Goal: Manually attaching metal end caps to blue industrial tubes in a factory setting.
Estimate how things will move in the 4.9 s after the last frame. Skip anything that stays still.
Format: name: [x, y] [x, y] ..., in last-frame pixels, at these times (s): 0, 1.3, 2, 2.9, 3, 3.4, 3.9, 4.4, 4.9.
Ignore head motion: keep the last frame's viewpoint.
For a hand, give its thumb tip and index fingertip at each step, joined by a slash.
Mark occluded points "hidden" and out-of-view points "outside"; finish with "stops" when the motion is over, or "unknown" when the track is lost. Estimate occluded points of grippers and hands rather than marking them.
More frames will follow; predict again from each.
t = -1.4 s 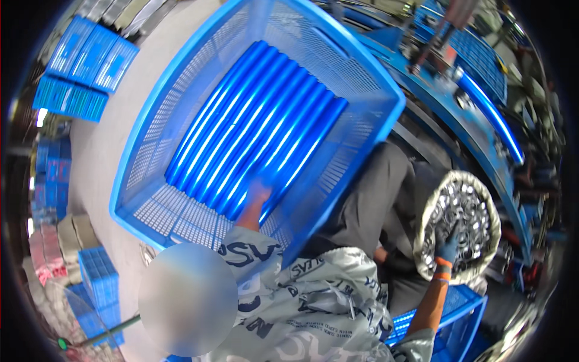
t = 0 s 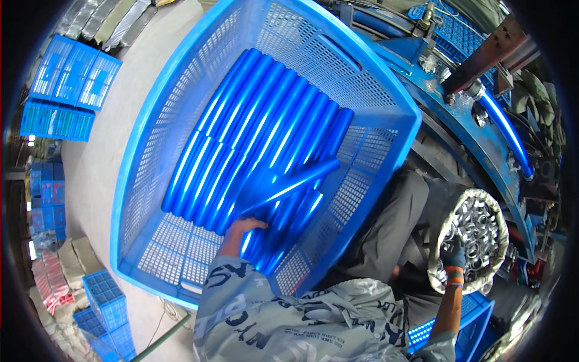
blue metal tube: [285, 188] [300, 127] [371, 171] [480, 300] [478, 302] [474, 295] [477, 262] [467, 270] [465, 270]
silver metal end cap: hidden hidden hidden [489, 309] [487, 309] [483, 300] [539, 173] [451, 241] [446, 226]
silver metal end cap: hidden hidden hidden [477, 331] [476, 330] [471, 324] [468, 289] [474, 305] [480, 299]
left hand: [270, 226]/[263, 216] [294, 163]/[283, 134] [363, 207]/[363, 170] [459, 297]/[487, 283] [458, 297]/[485, 284] [454, 293]/[480, 279] [480, 261]/[479, 238] [461, 256]/[463, 242] [459, 255]/[459, 241]
right hand: [447, 250]/[461, 237] [452, 255]/[459, 242] [483, 296]/[483, 278] [479, 325]/[500, 291] [481, 324]/[499, 289] [479, 312]/[488, 288] [474, 288]/[470, 285] [468, 315]/[484, 291] [475, 308]/[490, 285]

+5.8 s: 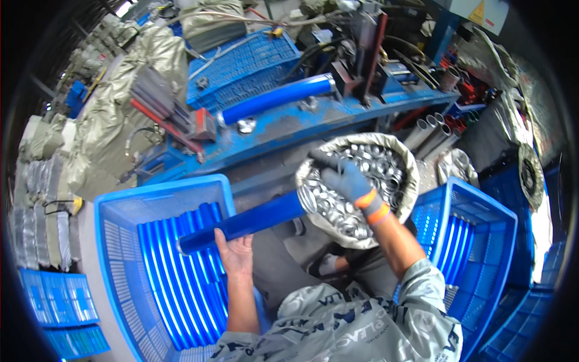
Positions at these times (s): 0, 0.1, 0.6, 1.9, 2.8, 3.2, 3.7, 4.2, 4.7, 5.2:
blue metal tube: [276, 98] [276, 98] [246, 95] [466, 314] [426, 307] hidden hidden hidden hidden hidden
blue metal tube: [246, 223] [240, 215] [216, 216] [270, 99] [284, 103] stops
blue metal tube: hidden hidden hidden hidden hidden [220, 247] [223, 305] [251, 282] [294, 277] [296, 272]
silver metal end cap: [181, 245] [177, 242] [158, 246] hidden hidden [224, 122] stops
silver metal end cap: [307, 200] [301, 189] [294, 187] hidden hidden [345, 85] stops
silver metal end cap: hidden hidden hidden hidden hidden hidden hidden [358, 224] [368, 248] [366, 248]
left hand: [217, 231]/[231, 217] [209, 230]/[223, 215] [218, 228]/[222, 221] [254, 112]/[259, 112] [207, 223]/[208, 223] [236, 277]/[222, 280] [223, 301]/[212, 296] [284, 274]/[275, 247] [323, 278]/[330, 252] [325, 275]/[333, 248]
right hand: [318, 175]/[314, 151] [301, 132]/[303, 112] [291, 90]/[289, 71] [447, 331]/[456, 332] [423, 322]/[421, 324] [446, 224]/[450, 214] [362, 211]/[359, 204] [376, 227]/[366, 222] [368, 265]/[371, 221] [363, 271]/[366, 227]

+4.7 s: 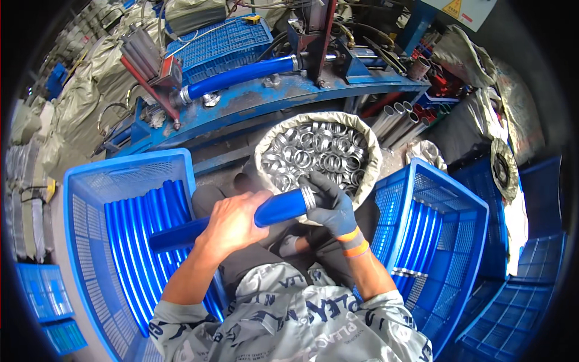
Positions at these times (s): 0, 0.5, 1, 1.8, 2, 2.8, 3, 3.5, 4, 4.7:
blue metal tube: [240, 75] [240, 75] [240, 75] [240, 75] [240, 75] [240, 75] [240, 75] [240, 75] [230, 79] [370, 89]
blue metal tube: [235, 222] [238, 215] [237, 217] [161, 197] [212, 190] [243, 197] [235, 196] [217, 185] [144, 212] [171, 149]
silver metal end cap: [185, 94] [185, 94] [185, 94] [185, 94] [185, 94] [185, 94] [185, 94] [185, 94] [175, 98] [375, 19]
silver metal end cap: [308, 198] [306, 197] [308, 192] [89, 170] [134, 199] [143, 209] [138, 209] [147, 206] [111, 246] [118, 182]
silver metal end cap: hidden hidden hidden hidden hidden [332, 184] [324, 182] [285, 163] [188, 167] [228, 116]
left hand: [264, 224]/[269, 198] [266, 222]/[272, 195] [270, 218]/[273, 190] [136, 175]/[139, 160] [152, 186]/[168, 175] [172, 201]/[181, 186] [170, 201]/[178, 187] [175, 195]/[186, 180] [148, 223]/[158, 211] [158, 168]/[173, 159]
right hand: [309, 214]/[312, 174] [304, 219]/[306, 178] [294, 200]/[308, 162] [307, 211]/[309, 205] [315, 194]/[319, 194] [325, 201]/[329, 159] [321, 199]/[321, 165] [308, 157]/[301, 143] [252, 78]/[247, 68] [332, 144]/[346, 125]

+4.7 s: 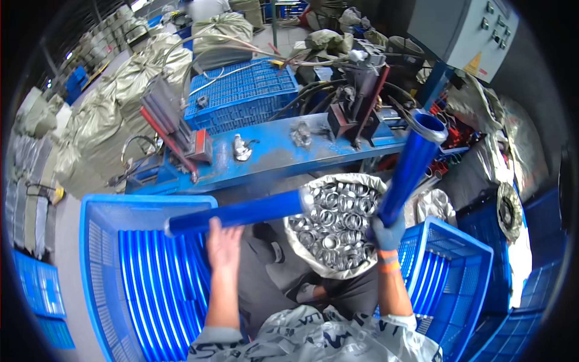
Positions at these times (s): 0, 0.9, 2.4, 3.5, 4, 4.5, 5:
blue metal tube: [409, 174] [461, 268] [421, 297] hidden hidden hidden hidden
blue metal tube: [240, 214] [285, 135] [277, 128] stops
blue metal tube: hidden hidden hidden [168, 256] [278, 260] [276, 270] [279, 246]
silver metal end cap: [428, 125] [493, 206] hidden hidden hidden hidden hidden
silver metal end cap: [168, 227] [227, 144] hidden [220, 138] stops
silver metal end cap: [307, 200] [342, 129] hidden [332, 122] stops
silver metal end cap: hidden hidden hidden hidden [361, 249] [348, 251] [315, 208]
left hand: [214, 221]/[225, 212] [272, 128]/[271, 140] [190, 289]/[177, 290] [188, 272]/[176, 268] [276, 271]/[280, 244] [273, 282]/[283, 254] [276, 273]/[267, 242]
right hand: [373, 217]/[385, 201] [440, 290]/[454, 280] [436, 297]/[439, 291] [339, 253]/[345, 246] [380, 251]/[359, 238] [348, 270]/[348, 238] [343, 253]/[342, 234]

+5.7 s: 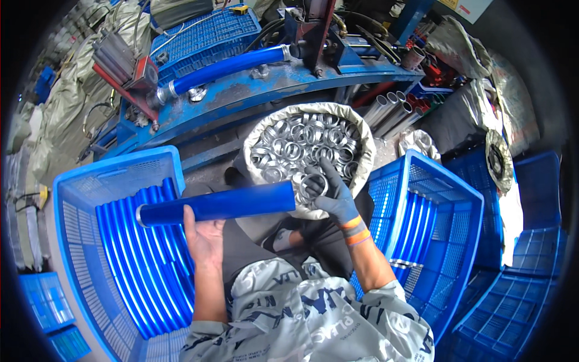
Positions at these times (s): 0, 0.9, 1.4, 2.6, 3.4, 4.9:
blue metal tube: [226, 67] [226, 67] [226, 67] [204, 71] [430, 123] [404, 294]
blue metal tube: [219, 205] [218, 203] [196, 194] [158, 192] [222, 61] [239, 63]
silver metal end cap: [172, 89] [172, 89] [172, 89] [159, 93] [447, 60] [412, 270]
silver metal end cap: [286, 52] [286, 52] [286, 52] [267, 53] hidden hidden
silver metal end cap: [141, 215] [127, 217] [103, 198] [59, 216] [153, 78] hidden
silver metal end cap: [313, 186] [303, 186] [266, 159] [196, 142] [271, 22] hidden
left hand: [185, 208]/[197, 197] [198, 206]/[203, 193] [174, 200]/[181, 188] [143, 204]/[153, 189] [220, 56]/[220, 62] [144, 141]/[144, 140]
right hand: [316, 202]/[322, 160] [302, 199]/[301, 171] [270, 184]/[266, 150] [238, 63]/[235, 45] [402, 179]/[416, 161] [395, 315]/[403, 316]

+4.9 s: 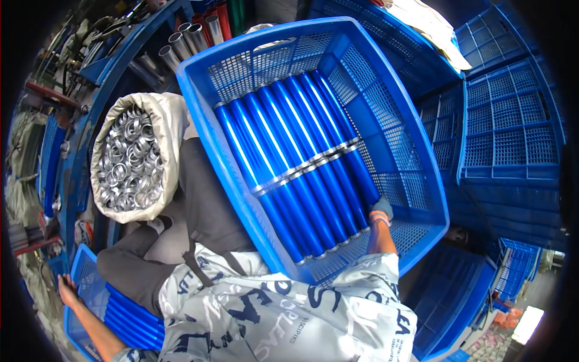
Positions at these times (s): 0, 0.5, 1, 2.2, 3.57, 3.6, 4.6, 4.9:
blue metal tube: [364, 179] [349, 185] [352, 182] hidden hidden hidden hidden hidden
blue metal tube: hidden hidden hidden [133, 314] [79, 268] [79, 262] [80, 259] [66, 287]
silver metal end cap: [349, 149] [340, 158] [339, 156] hidden hidden hidden hidden hidden
silver metal end cap: hidden hidden hidden hidden [123, 184] [117, 185] [73, 210] hidden
left hand: [59, 271]/[62, 268] [95, 300]/[100, 302] [95, 294]/[96, 295] [149, 315]/[148, 322] [90, 284]/[75, 273] [90, 282]/[75, 269] [90, 281]/[74, 265] [70, 286]/[68, 275]
right hand: [374, 207]/[385, 200] [364, 199]/[378, 189] [359, 199]/[371, 189] [253, 106]/[254, 91] [123, 176]/[131, 169] [114, 175]/[121, 170] [112, 198]/[110, 188] [142, 198]/[140, 191]

